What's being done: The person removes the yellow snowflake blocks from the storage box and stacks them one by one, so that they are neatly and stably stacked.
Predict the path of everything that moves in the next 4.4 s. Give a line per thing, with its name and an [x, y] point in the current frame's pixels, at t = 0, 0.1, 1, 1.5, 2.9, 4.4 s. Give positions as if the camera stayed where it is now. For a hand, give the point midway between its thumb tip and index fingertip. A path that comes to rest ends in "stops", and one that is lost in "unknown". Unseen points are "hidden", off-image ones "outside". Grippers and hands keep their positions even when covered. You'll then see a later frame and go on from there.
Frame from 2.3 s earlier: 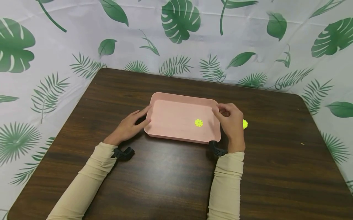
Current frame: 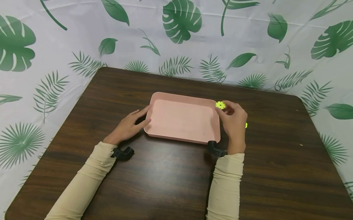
yellow snowflake block: [221, 105] [233, 110] [243, 123] stops
right hand: [221, 106] [233, 109] [247, 120] [241, 124] [244, 124] [239, 125]

